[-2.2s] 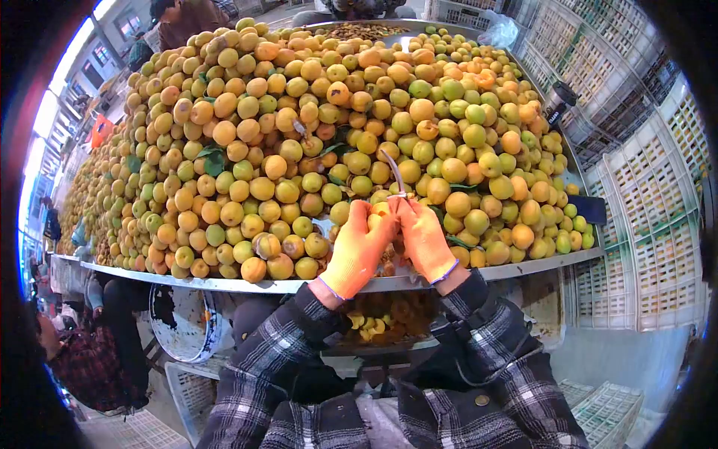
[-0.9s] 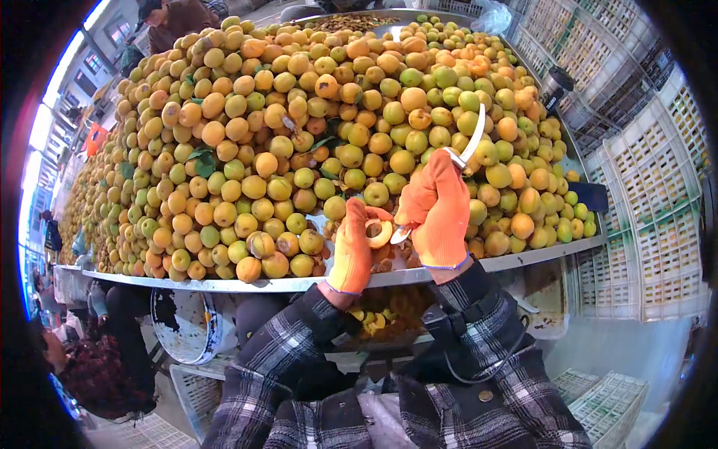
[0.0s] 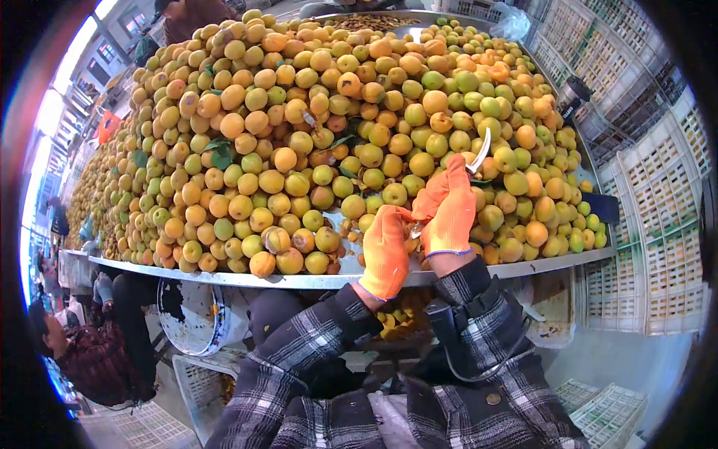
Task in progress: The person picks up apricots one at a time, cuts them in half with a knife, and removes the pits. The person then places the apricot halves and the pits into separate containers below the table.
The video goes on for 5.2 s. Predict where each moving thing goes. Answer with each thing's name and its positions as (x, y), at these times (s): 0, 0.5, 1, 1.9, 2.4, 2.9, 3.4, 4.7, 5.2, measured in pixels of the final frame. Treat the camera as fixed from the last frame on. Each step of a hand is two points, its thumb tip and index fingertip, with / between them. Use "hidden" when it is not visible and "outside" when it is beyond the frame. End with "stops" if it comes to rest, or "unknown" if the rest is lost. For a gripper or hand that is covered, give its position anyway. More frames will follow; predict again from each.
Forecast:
curved knife with red handle: (464, 171) (464, 176) (466, 180) (398, 202) (418, 181) (415, 175) (406, 175) (394, 196) (393, 201)
yellow-green apricot: (353, 207) (353, 207) (353, 207) (353, 207) (353, 207) (354, 205) (366, 195) (375, 205) (370, 207)
left hand: (394, 208)/(408, 215) (384, 211)/(404, 219) (386, 213)/(406, 219) (385, 203)/(413, 231) (410, 318)/(406, 300) (359, 220)/(349, 196) (360, 207)/(372, 175) (354, 195)/(375, 182) (362, 198)/(373, 188)
right hand: (464, 155)/(451, 190) (461, 158)/(451, 193) (464, 158)/(454, 195) (395, 222)/(409, 213) (415, 192)/(425, 191) (413, 185)/(424, 185) (416, 180)/(401, 200) (396, 203)/(396, 213) (388, 206)/(388, 219)

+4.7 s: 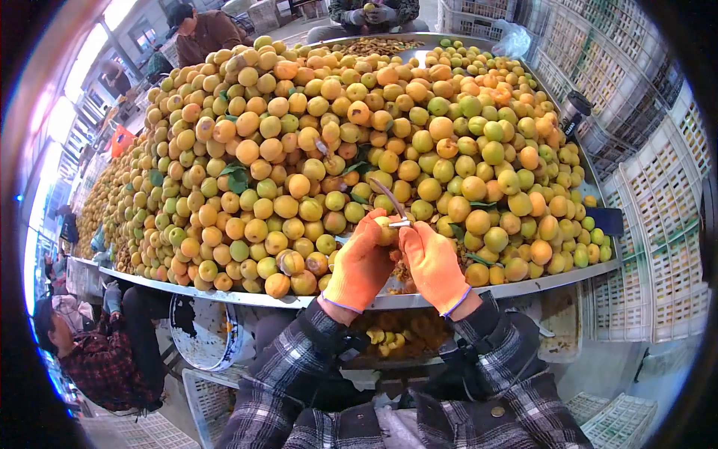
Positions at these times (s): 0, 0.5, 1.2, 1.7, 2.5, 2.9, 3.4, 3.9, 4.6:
curved knife with red handle: (403, 222) (402, 226) (403, 227) (396, 240) (402, 238) (406, 235) (406, 242) (406, 236) (412, 237)
yellow-green apricot: (385, 230) (381, 232) (373, 224) (376, 224) (387, 222) (388, 218) (388, 228) (391, 222) (400, 223)
left hand: (366, 222)/(384, 209) (373, 224)/(383, 214) (349, 212)/(381, 209) (357, 213)/(380, 210) (379, 214)/(400, 211) (366, 206)/(398, 207) (398, 223)/(397, 209) (400, 223)/(403, 214) (399, 218)/(415, 207)
right hand: (404, 228)/(405, 238) (397, 231)/(397, 243) (407, 227)/(405, 259) (393, 248)/(398, 257) (398, 248)/(406, 252) (403, 243)/(409, 250) (405, 251)/(414, 253) (406, 246)/(412, 245) (409, 248)/(412, 253)

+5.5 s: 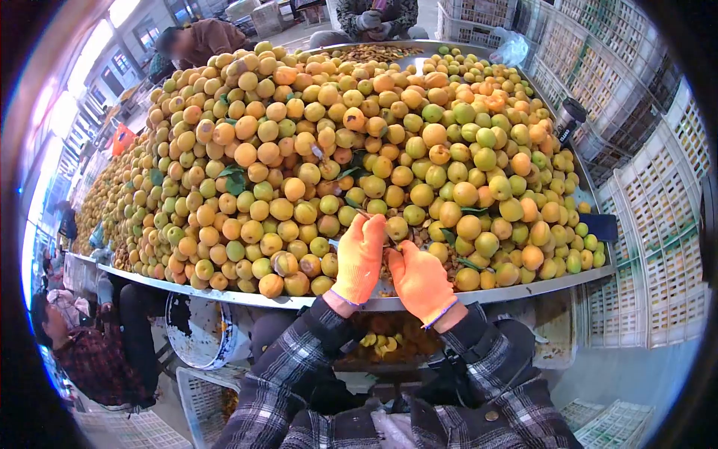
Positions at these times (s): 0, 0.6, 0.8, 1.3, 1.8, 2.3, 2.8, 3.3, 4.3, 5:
curved knife with red handle: (392, 244) (404, 247) (402, 246) (394, 246) (403, 248) (393, 251) (424, 233) (401, 251) (393, 248) (396, 254)
yellow-green apricot: (374, 230) (381, 232) (378, 231) (375, 231) (375, 230) (380, 237) (380, 226) (391, 247) (386, 252) (384, 248)
left hand: (377, 216)/(381, 224) (394, 226)/(381, 219) (390, 230)/(382, 222) (388, 231)/(383, 225) (394, 237)/(379, 223) (395, 245)/(387, 232) (366, 216)/(382, 212) (379, 235)/(400, 249) (385, 237)/(393, 236) (386, 247)/(387, 241)
right hand: (391, 252)/(400, 254) (395, 254)/(407, 261) (395, 254)/(406, 258) (389, 256)/(393, 270) (393, 254)/(405, 258) (391, 262)/(393, 290) (413, 239)/(412, 241) (382, 261)/(398, 238) (386, 250)/(394, 248) (382, 254)/(389, 240)

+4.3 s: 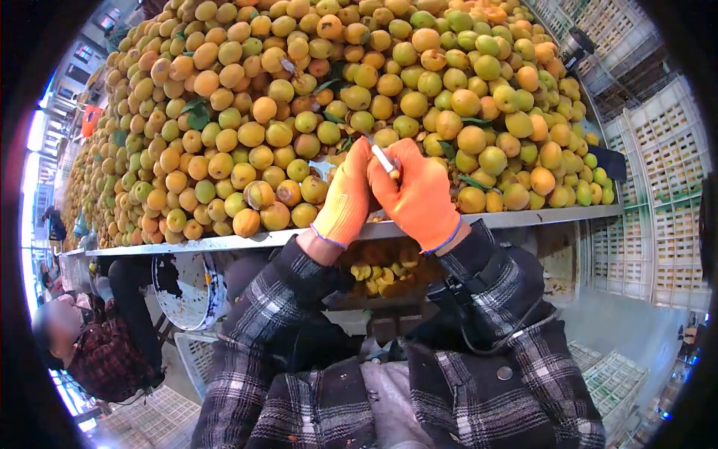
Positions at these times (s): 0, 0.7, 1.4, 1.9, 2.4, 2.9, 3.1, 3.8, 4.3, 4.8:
curved knife with red handle: (385, 161) (389, 165) (407, 130) (394, 142) (386, 163) (389, 164) (392, 166) (390, 170) (394, 164) (408, 150)
yellow-green apricot: (376, 166) (373, 161) (384, 151) (356, 147) (353, 143) (367, 148) (367, 150) (361, 150) (367, 144) (350, 138)
left hand: (374, 148)/(383, 148) (376, 160)/(376, 154) (353, 131)/(384, 135) (334, 139)/(361, 130) (323, 134)/(357, 125) (341, 138)/(369, 128) (361, 135)/(363, 120) (372, 155)/(371, 131) (385, 148)/(385, 127) (329, 127)/(353, 127)
right hand: (375, 164)/(386, 160) (371, 166)/(379, 148) (397, 140)/(389, 139) (397, 146)/(390, 157) (381, 175)/(391, 177) (386, 176)/(399, 176) (389, 177)/(401, 179) (384, 179)/(387, 187) (385, 175)/(389, 195) (386, 162)/(400, 158)

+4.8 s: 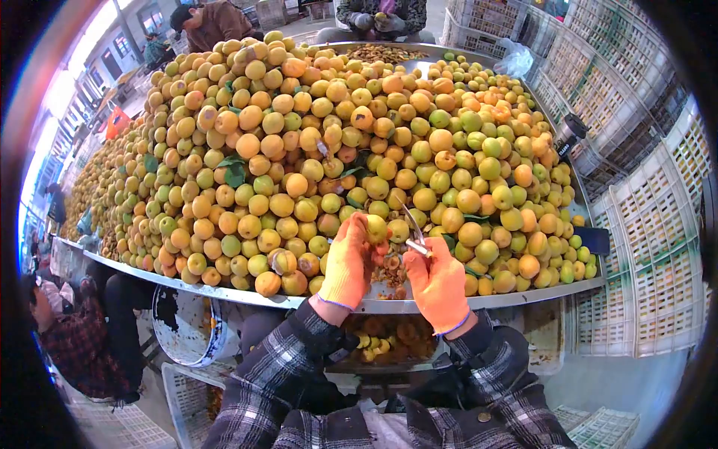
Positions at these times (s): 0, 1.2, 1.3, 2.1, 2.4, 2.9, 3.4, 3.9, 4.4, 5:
curved knife with red handle: (421, 246) (430, 222) (428, 221) (434, 214) (499, 216) (511, 226) (499, 221) (488, 218) (476, 214) (438, 216)
yellow-green apricot: (374, 229) (395, 234) (393, 234) (403, 248) (409, 262) (423, 265) (422, 266) (420, 255) (416, 250) (398, 230)
left hand: (358, 218)/(376, 220) (361, 210)/(392, 223) (365, 217)/(390, 225) (402, 251)/(398, 234) (409, 265)/(409, 241) (427, 268)/(429, 246) (433, 263)/(432, 246) (429, 253)/(429, 238) (422, 255)/(422, 230) (406, 232)/(409, 227)
right hand: (403, 255)/(413, 251) (428, 222)/(415, 241) (426, 222)/(410, 238) (416, 223)/(420, 229) (489, 198)/(477, 233) (496, 207)/(485, 236) (484, 207)/(469, 225) (487, 199)/(472, 230) (475, 195)/(465, 227) (413, 230)/(421, 222)

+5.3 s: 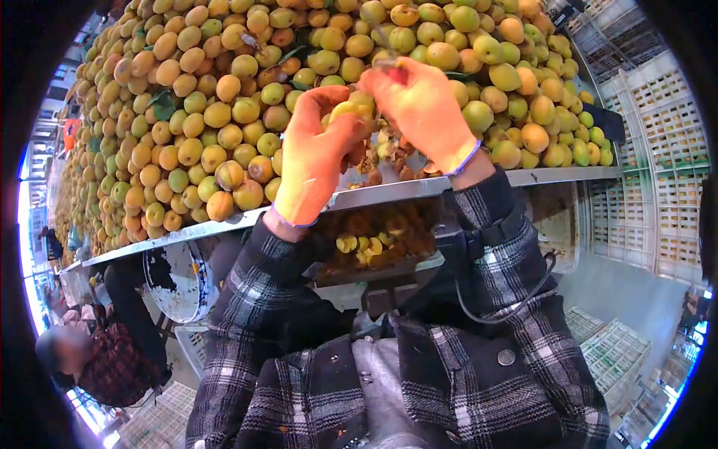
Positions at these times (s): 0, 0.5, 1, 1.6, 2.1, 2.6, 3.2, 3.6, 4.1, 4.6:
curved knife with red handle: (392, 67) (400, 60) (422, 52) (428, 45) (417, 43) (365, 83) (367, 106) (367, 98) (369, 106) (360, 86)
greenish-yellow apricot: hidden hidden hidden hidden (331, 61) (333, 105) (344, 112) (347, 110) (346, 106) (340, 97)
left hand: (359, 111)/(349, 100) (392, 226)/(393, 213) (386, 229)/(396, 228) (341, 68)/(310, 64) (324, 56)/(313, 47) (301, 85)/(337, 85) (320, 99)/(353, 106) (323, 94)/(354, 102) (332, 98)/(354, 105) (306, 80)/(346, 87)
right hand: (366, 79)/(379, 88) (386, 71)/(390, 83) (411, 63)/(418, 73) (421, 57)/(430, 53) (415, 49)/(422, 64) (367, 93)/(370, 108) (357, 114)/(375, 118) (359, 106)/(375, 109) (357, 115)/(378, 117) (379, 71)/(378, 128)

